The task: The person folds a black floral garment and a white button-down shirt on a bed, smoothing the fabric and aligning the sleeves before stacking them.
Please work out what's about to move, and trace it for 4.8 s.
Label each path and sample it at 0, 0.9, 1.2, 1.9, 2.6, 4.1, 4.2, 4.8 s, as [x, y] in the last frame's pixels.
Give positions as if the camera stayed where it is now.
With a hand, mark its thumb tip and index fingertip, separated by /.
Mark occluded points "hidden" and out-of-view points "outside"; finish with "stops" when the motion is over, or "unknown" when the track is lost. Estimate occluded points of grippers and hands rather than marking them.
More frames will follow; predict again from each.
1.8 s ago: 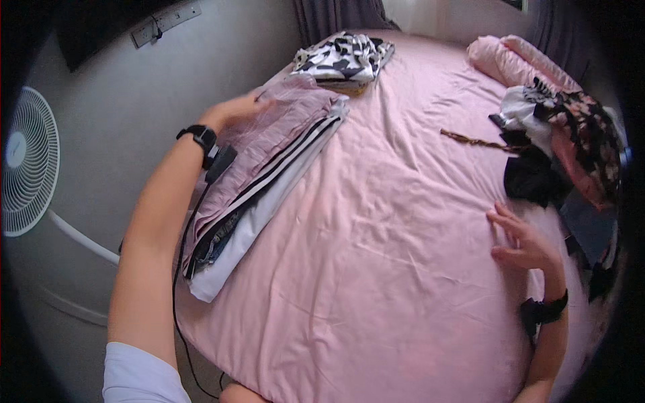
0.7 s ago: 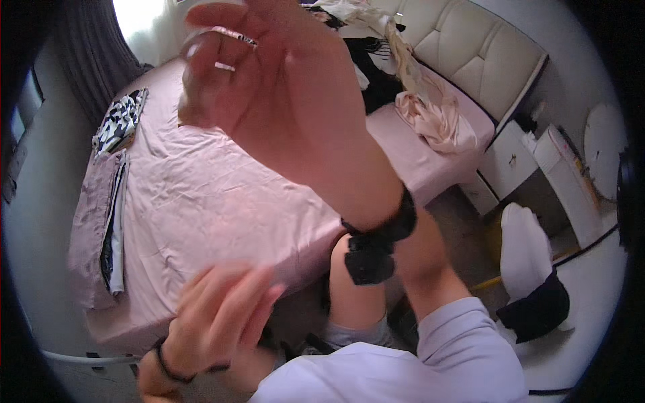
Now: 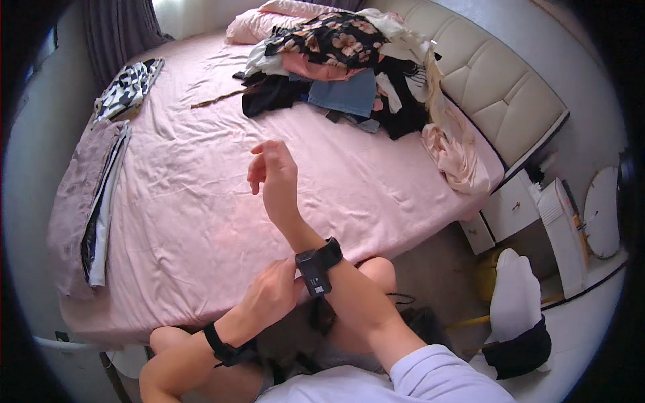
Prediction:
left hand: [299, 284]/[297, 258] [255, 253]/[247, 246] [260, 248]/[253, 240] [257, 263]/[248, 247] [225, 211]/[229, 208] [233, 261]/[222, 258] stops
right hand: [270, 145]/[255, 153] [258, 225]/[250, 222] [261, 222]/[251, 220] [254, 232]/[249, 228] [258, 244]/[252, 239] [354, 91]/[356, 83] [353, 84]/[355, 76] [357, 65]/[360, 62]

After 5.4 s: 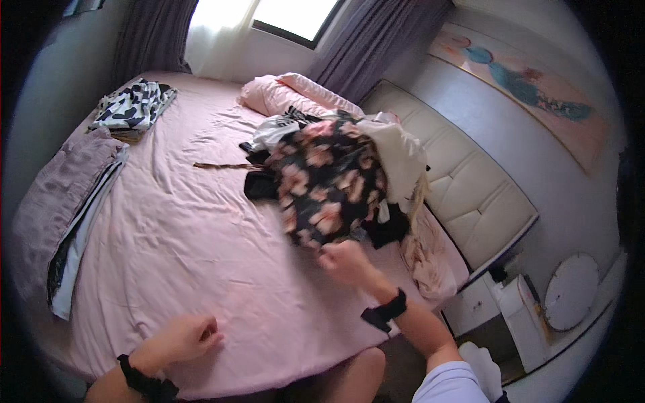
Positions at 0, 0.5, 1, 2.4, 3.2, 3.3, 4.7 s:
black floral dress: [324, 181] [291, 228] [285, 244] [285, 244] [299, 239] [300, 238] [258, 256]
cream-white crinkled shirt: [395, 156] [363, 250] [360, 265] [360, 265] [360, 265] [360, 265] [373, 256]
left hand: [219, 340]/[210, 334] [224, 342]/[219, 306] [297, 384]/[301, 368] [309, 364]/[327, 353] [272, 312]/[266, 295] [270, 315]/[264, 297] [242, 318]/[255, 283]
right hand: [319, 257]/[325, 259] [261, 334]/[269, 329] [283, 270]/[280, 289] [215, 346]/[215, 337] [266, 343]/[259, 336] [274, 338]/[271, 332] [359, 275]/[361, 248]

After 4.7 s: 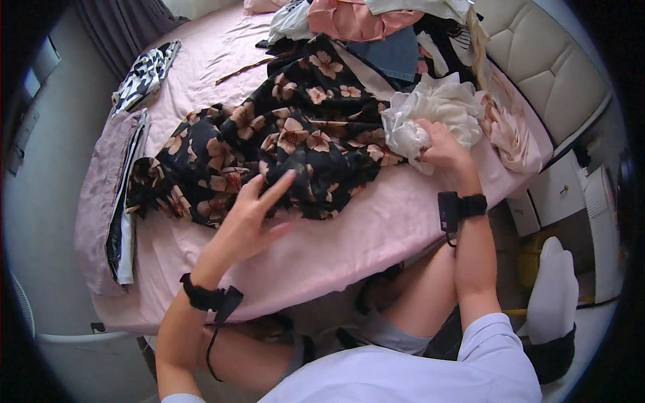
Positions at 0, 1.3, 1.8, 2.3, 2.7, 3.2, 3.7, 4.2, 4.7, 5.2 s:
black floral dress: [282, 141] [259, 150] [255, 143] [250, 170] [253, 185] [250, 174] [261, 182] [277, 145] [259, 144] [297, 158]
cream-white crinkled shirt: [433, 116] [401, 61] stops
left hand: [283, 216]/[285, 173] [222, 214]/[217, 183] [189, 186]/[194, 177] [168, 207]/[184, 195] [256, 234]/[263, 227] [185, 195]/[185, 183] [181, 183]/[181, 172] [214, 217]/[224, 174] [183, 184]/[186, 170] [225, 200]/[220, 183]
right hand: [425, 143]/[421, 110] [355, 169]/[341, 150] [355, 136]/[353, 132] [339, 205]/[320, 163] [322, 269]/[285, 193] [331, 128]/[329, 128] [375, 111]/[374, 99] [478, 92]/[472, 85] [314, 168]/[307, 121] [367, 123]/[359, 113]

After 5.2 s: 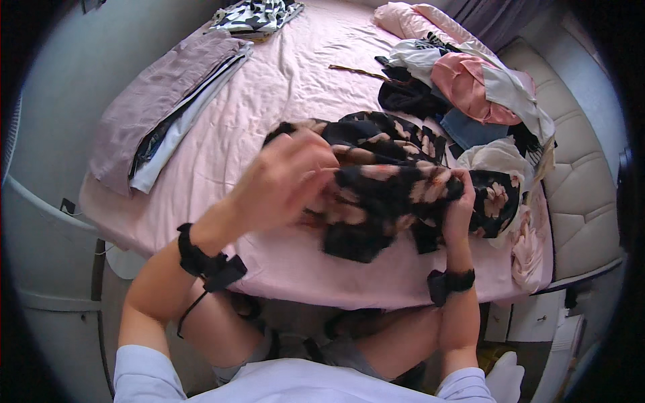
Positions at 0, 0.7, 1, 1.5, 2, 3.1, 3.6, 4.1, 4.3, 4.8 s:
black floral dress: [383, 181] [383, 184] [372, 211] [367, 190] [370, 193] [353, 213] [391, 219] [441, 215] [468, 187] [444, 183]
left hand: [318, 181]/[329, 165] [284, 183]/[305, 173] [260, 159]/[278, 157] [265, 143]/[269, 141] [292, 152]/[290, 158] [302, 155]/[305, 146] [327, 158]/[342, 141] outside outside unknown
right hand: [442, 185]/[440, 173] [448, 206]/[435, 184] [438, 213]/[428, 202] [445, 196]/[438, 198] [443, 187]/[442, 182] [393, 143]/[399, 135] [502, 160]/[509, 146] [566, 166]/[565, 128] [588, 165]/[583, 139] unknown

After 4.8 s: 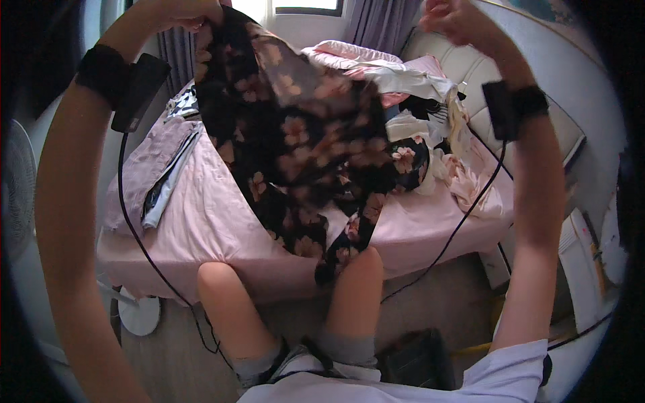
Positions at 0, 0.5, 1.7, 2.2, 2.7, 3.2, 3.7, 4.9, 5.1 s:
black floral dress: [302, 146] [274, 204] [270, 116] [277, 171] [284, 212] [290, 242] [306, 288] [291, 271] [290, 274]
left hand: [218, 26]/[223, 24] [172, 153]/[177, 148] [143, 51]/[143, 51] unknown
right hand: [425, 38]/[430, 35] [300, 208]/[295, 188] outside unknown

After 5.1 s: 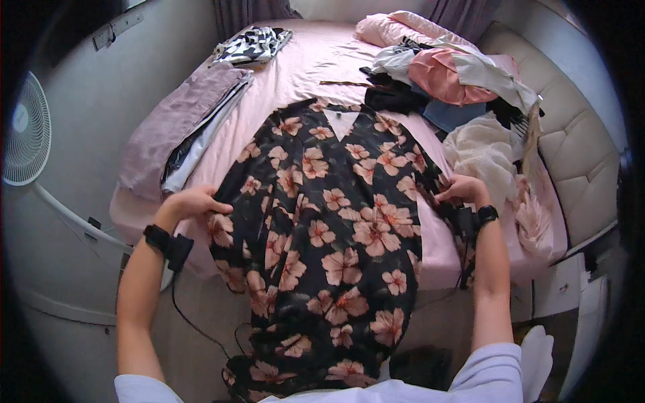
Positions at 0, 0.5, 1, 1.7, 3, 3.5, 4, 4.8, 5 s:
black floral dress: [328, 237] [338, 246] [334, 251] [336, 249] [328, 234] [329, 227] [325, 228] [312, 219] [311, 220]
left hand: [232, 204]/[230, 203] [233, 265]/[228, 262] [220, 293]/[227, 304] [243, 349]/[247, 347] [320, 131]/[318, 128] [315, 121]/[304, 123] [266, 122]/[253, 118] [129, 136]/[134, 136] [118, 147]/[121, 149]
right hand: [439, 196]/[443, 195] [435, 292]/[437, 292] [436, 310]/[428, 298] [407, 375]/[401, 356] [375, 140]/[378, 136] [386, 141]/[393, 144] [385, 137]/[395, 148] [390, 131]/[391, 142] [390, 130]/[391, 141]

